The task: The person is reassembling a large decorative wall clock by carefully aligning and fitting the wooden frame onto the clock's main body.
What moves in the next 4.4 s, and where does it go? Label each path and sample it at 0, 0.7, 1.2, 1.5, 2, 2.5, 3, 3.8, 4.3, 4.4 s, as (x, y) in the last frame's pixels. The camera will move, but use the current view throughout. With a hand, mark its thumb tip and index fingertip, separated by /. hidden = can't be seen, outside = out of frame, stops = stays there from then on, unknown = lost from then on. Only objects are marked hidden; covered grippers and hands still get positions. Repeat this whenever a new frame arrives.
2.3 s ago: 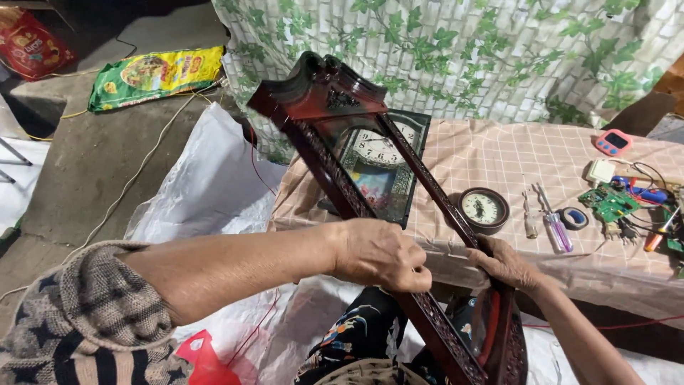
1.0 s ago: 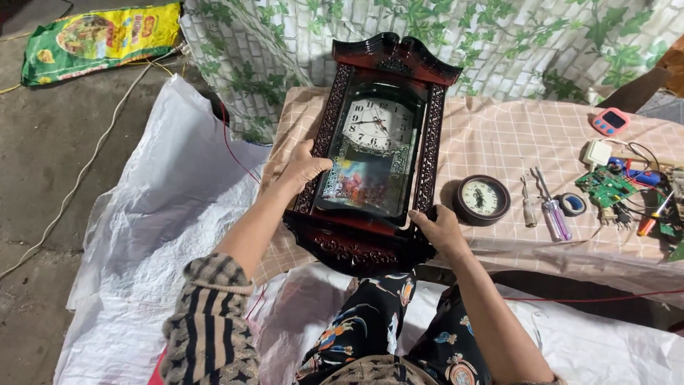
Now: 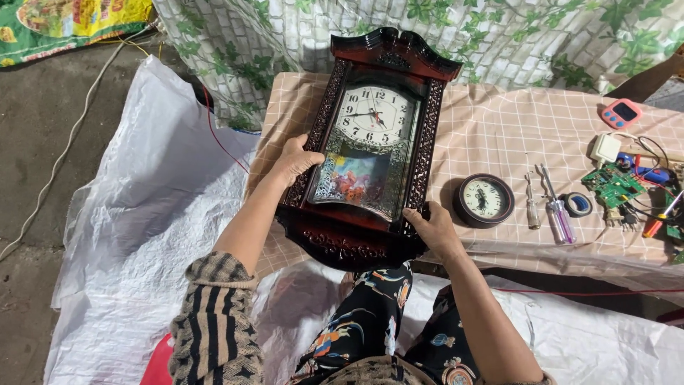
left hand: (325, 161)/(305, 135) (323, 164)/(308, 139) (315, 172)/(302, 149) (313, 181)/(295, 155) (316, 185)/(291, 158) (350, 180)/(310, 154) (345, 174)/(306, 151) (324, 163)/(313, 155) (326, 156)/(292, 152) (325, 158)/(294, 149)
right hand: (401, 211)/(414, 217) (402, 203)/(411, 215) (403, 204)/(405, 203) (414, 209)/(415, 208) (430, 218)/(419, 216) (407, 220)/(429, 193) (429, 207)/(427, 195) (417, 202)/(411, 195) (416, 191)/(414, 188) (418, 194)/(417, 186)

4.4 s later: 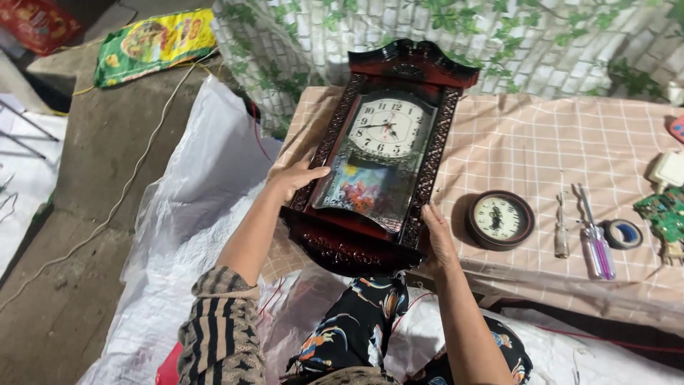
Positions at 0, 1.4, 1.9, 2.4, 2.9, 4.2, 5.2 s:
dark red ornate wooden clock frame: (374, 161) (371, 163) (370, 163) (369, 163) (360, 165) (366, 162) (369, 163)
left hand: (332, 166)/(308, 155) (295, 220)/(299, 217) (300, 223)/(308, 220) (308, 222)/(312, 218) (306, 219)/(312, 217) (290, 183)/(264, 165) (333, 180)/(313, 170)
right hand: (423, 207)/(428, 199) (428, 211)/(426, 201) (426, 210)/(426, 200) (428, 209)/(426, 209) (421, 218)/(420, 221) (421, 221)/(427, 217) (403, 220)/(411, 214)

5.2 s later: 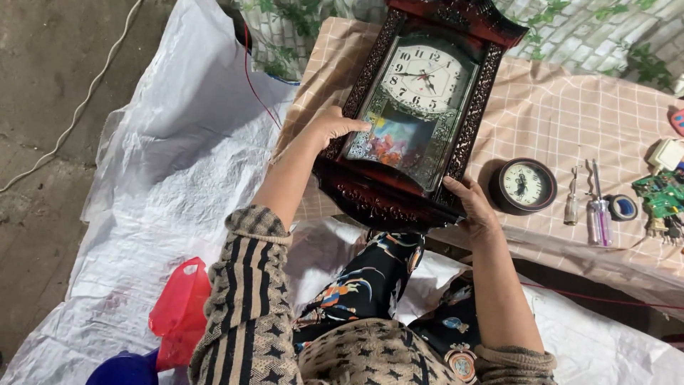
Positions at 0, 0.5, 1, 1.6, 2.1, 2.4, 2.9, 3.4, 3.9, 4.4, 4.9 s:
dark red ornate wooden clock frame: (407, 114) (402, 113) (404, 113) (411, 109) (431, 107) (435, 109) (412, 111) (426, 109) (427, 110) (411, 114) (412, 113)
wall clock body with white dial and picture: (407, 114) (402, 113) (404, 113) (411, 109) (431, 107) (435, 109) (412, 111) (426, 109) (427, 110) (411, 114) (412, 113)
left hand: (369, 129)/(338, 117) (367, 129)/(339, 118) (363, 131)/(328, 118) (361, 127)/(334, 109) (398, 137)/(396, 112) (422, 114)/(402, 85) (407, 78)/(364, 53) (422, 87)/(385, 55) (423, 103)/(404, 79) (390, 82)/(362, 57) (396, 92)/(348, 80)
right hand: (438, 178)/(442, 172) (441, 177)/(444, 171) (449, 167)/(449, 157) (458, 167)/(461, 153) (462, 161)/(459, 149) (471, 157)/(459, 156) (466, 159)/(450, 164) (461, 166)/(448, 167) (463, 164)/(449, 166) (465, 159)/(445, 171) (457, 167)/(440, 171)

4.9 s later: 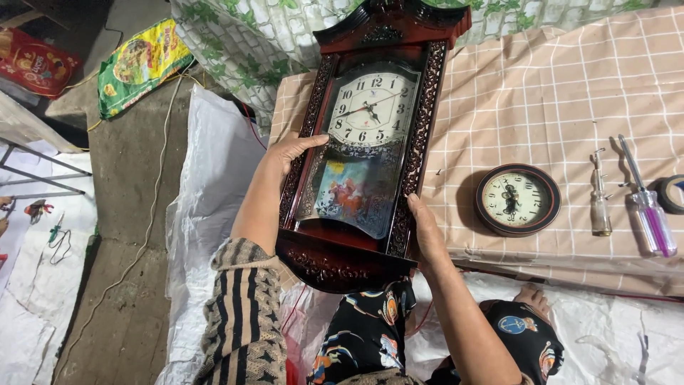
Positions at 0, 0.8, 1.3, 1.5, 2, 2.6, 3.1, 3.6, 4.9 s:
dark red ornate wooden clock frame: (359, 150) (364, 157) (365, 161) (362, 163) (359, 166) (359, 162) (359, 153) (359, 159) (367, 159)
wall clock body with white dial and picture: (359, 150) (364, 157) (365, 161) (362, 163) (359, 166) (359, 162) (359, 153) (359, 159) (367, 159)
small round clock: (516, 199) (516, 199) (516, 199) (516, 199) (516, 199) (516, 199) (516, 199) (516, 199) outside
left hand: (335, 136)/(302, 134) (337, 140)/(305, 139) (334, 140)/(312, 145) (329, 134)/(312, 142) (317, 132)/(300, 120) (326, 138)/(308, 108) (394, 166)/(380, 141) (333, 142)/(307, 142) (339, 147)/(307, 149)
right hand: (410, 199)/(411, 198) (428, 202)/(434, 189) (411, 194)/(432, 185) (424, 200)/(448, 195) (429, 204)/(454, 197) (422, 199)/(438, 187) (426, 213)/(428, 192) (414, 196)/(420, 197) (663, 134)/outside

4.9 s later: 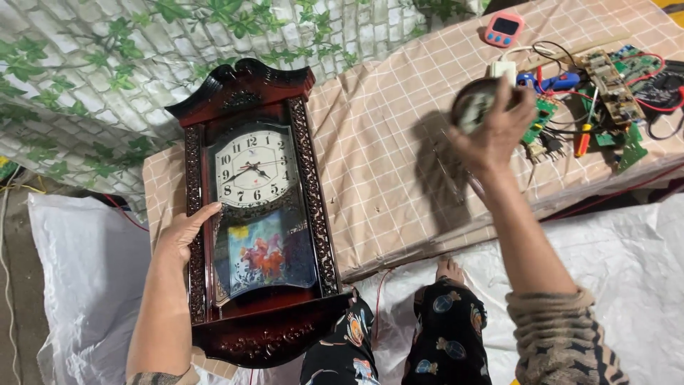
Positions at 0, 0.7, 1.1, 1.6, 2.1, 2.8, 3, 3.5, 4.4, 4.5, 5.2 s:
dark red ornate wooden clock frame: (260, 206) (263, 209) (263, 211) (264, 212) (266, 212) (292, 203) (313, 199) (319, 205) (347, 191) (349, 190) (364, 198)
wall clock body with white dial and picture: (260, 206) (263, 209) (263, 211) (264, 212) (266, 212) (291, 204) (311, 200) (318, 206) (346, 192) (348, 191) (363, 199)
small round clock: (483, 107) (503, 94) stops
beige checked tablecloth: (422, 150) (422, 150) (422, 150) (422, 150) (422, 150) (422, 150) (422, 150) (422, 150) (244, 220) (242, 220) (252, 224)
left hand: (226, 205)/(195, 217) (223, 207)/(201, 220) (228, 212)/(207, 218) (230, 211)/(205, 217) (227, 213)/(203, 220) (245, 212)/(237, 214) (268, 210)/(259, 215) (269, 215)/(266, 210) (155, 237)/(155, 244) (149, 241)/(152, 245) (146, 196)/(145, 201)
right hand: (456, 122)/(498, 71) (421, 126)/(451, 97) (300, 211)/(326, 204) (309, 209)/(325, 211) (314, 209)/(322, 213) (348, 203)/(354, 203) (375, 200)/(380, 200) (394, 198)/(389, 197) (406, 190)/(403, 191) (412, 190)/(409, 188) (427, 205)/(425, 203)

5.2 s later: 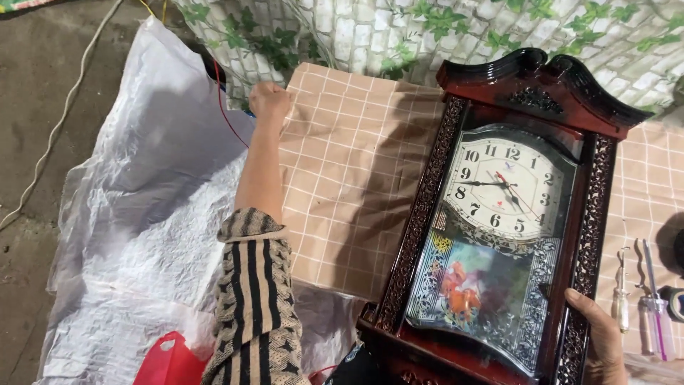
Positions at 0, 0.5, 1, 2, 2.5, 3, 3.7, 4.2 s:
dark red ornate wooden clock frame: (494, 240) (494, 245) (497, 252) (507, 231) (530, 237) (566, 239) (579, 253) (551, 241)
wall clock body with white dial and picture: (492, 240) (492, 245) (495, 252) (506, 231) (530, 237) (566, 239) (577, 252) (550, 240)
beige checked tablecloth: (358, 187) (361, 189) (646, 244) stops
left hand: (286, 98)/(283, 103) (315, 75)/(321, 72) (317, 72)/(312, 62) (474, 251)/(437, 199) (492, 250)/(439, 188) (548, 246)/(554, 202) (530, 196)/(507, 158) (529, 217)/(463, 187)
right hand: (575, 299)/(565, 291) (575, 307)/(561, 301) (581, 318)/(568, 310) (568, 272)/(552, 264) (607, 274)/(570, 250) (618, 278)/(585, 256) (633, 292)/(600, 266) (624, 285)/(596, 265)

